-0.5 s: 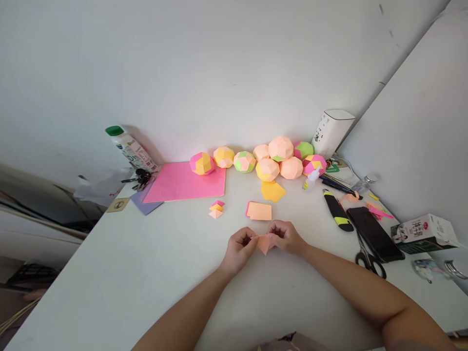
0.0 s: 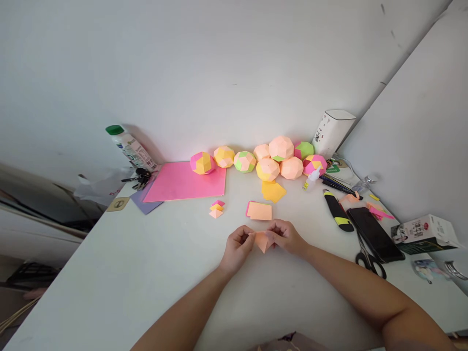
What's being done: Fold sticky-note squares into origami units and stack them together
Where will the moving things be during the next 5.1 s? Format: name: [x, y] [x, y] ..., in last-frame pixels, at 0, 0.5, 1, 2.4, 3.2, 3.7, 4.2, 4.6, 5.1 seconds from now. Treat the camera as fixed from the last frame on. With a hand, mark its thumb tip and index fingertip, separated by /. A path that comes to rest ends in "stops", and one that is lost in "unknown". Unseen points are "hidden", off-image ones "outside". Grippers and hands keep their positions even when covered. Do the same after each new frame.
left hand: [254, 233]/[252, 239] [249, 227]/[249, 229] [252, 229]/[249, 226] [259, 237]/[261, 227] [260, 236]/[265, 229] [257, 234]/[263, 229] [259, 236]/[263, 228] [260, 236]/[265, 231] [261, 237]/[266, 234]

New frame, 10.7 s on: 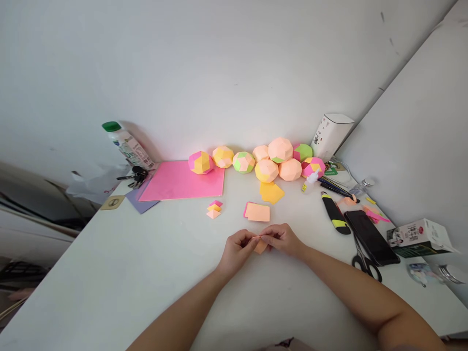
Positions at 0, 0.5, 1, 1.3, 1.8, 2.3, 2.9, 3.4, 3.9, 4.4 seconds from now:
left hand: [258, 238]/[257, 243] [258, 241]/[255, 247] [256, 239]/[254, 242] [256, 238]/[253, 245] [257, 242]/[254, 248] [258, 241]/[254, 247] [252, 235]/[251, 238] [252, 233]/[250, 239] [251, 232]/[253, 236] [256, 236]/[254, 230]
right hand: [262, 238]/[260, 240] [262, 240]/[260, 243] [262, 238]/[262, 242] [263, 237]/[264, 241] [263, 241]/[265, 244] [264, 241]/[266, 243] [267, 235]/[271, 237] [269, 229]/[272, 230] [264, 233]/[266, 235] [264, 234]/[265, 240]

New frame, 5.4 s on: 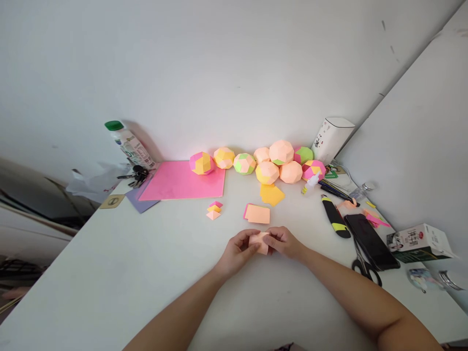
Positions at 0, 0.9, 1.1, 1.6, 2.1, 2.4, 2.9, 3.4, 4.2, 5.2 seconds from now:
black smartphone: [371, 242] [371, 242] [371, 242] [371, 242] [369, 239] [367, 240] [360, 239] [355, 239] [359, 240] [359, 240]
black-handled scissors: [363, 263] [363, 263] [363, 263] [363, 263] [363, 263] [360, 264] [352, 263] [344, 266] stops
black and yellow utility knife: [335, 216] [335, 216] [335, 216] [335, 216] [335, 216] [335, 216] [329, 216] stops
right hand: [264, 239]/[267, 247] [264, 239]/[261, 235] [263, 239]/[261, 235] [266, 239]/[260, 231] [355, 234]/[366, 228] [352, 237]/[366, 228] [343, 237]/[358, 224] [325, 231]/[332, 219] [260, 234]/[256, 230] [260, 235]/[255, 230]

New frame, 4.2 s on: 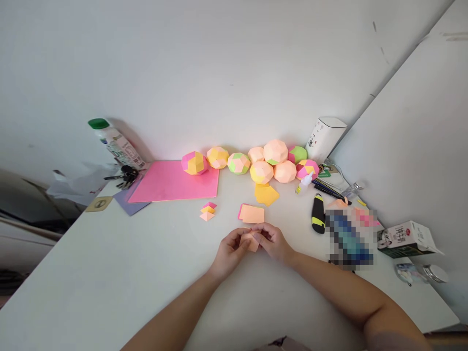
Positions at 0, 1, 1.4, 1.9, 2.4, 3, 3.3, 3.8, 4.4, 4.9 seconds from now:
right hand: [255, 234]/[250, 230] [254, 236]/[249, 231] [254, 236]/[250, 232] [253, 237]/[251, 235] [253, 237]/[252, 235] [253, 238]/[252, 236] [253, 236]/[252, 237] [250, 241]/[249, 236] [251, 237]/[251, 238] [251, 238]/[253, 240]

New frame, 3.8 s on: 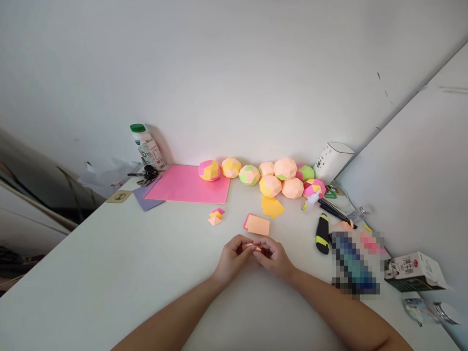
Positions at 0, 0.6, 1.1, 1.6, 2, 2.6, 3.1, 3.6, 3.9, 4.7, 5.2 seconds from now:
left hand: [254, 245]/[254, 246] [254, 245]/[254, 249] [254, 246]/[254, 251] [255, 247]/[252, 251] [256, 247]/[249, 254] [253, 247]/[240, 256] [250, 242]/[241, 253] [249, 239]/[246, 245] [251, 244]/[249, 249] [254, 246]/[254, 237] [253, 245]/[254, 237]
right hand: [254, 251]/[253, 247] [255, 247]/[255, 248] [255, 247]/[256, 250] [254, 250]/[257, 253] [254, 250]/[259, 256] [255, 251]/[262, 257] [256, 250]/[262, 256] [255, 251]/[259, 254] [257, 246]/[255, 250] [258, 245]/[256, 251] [258, 246]/[253, 239]

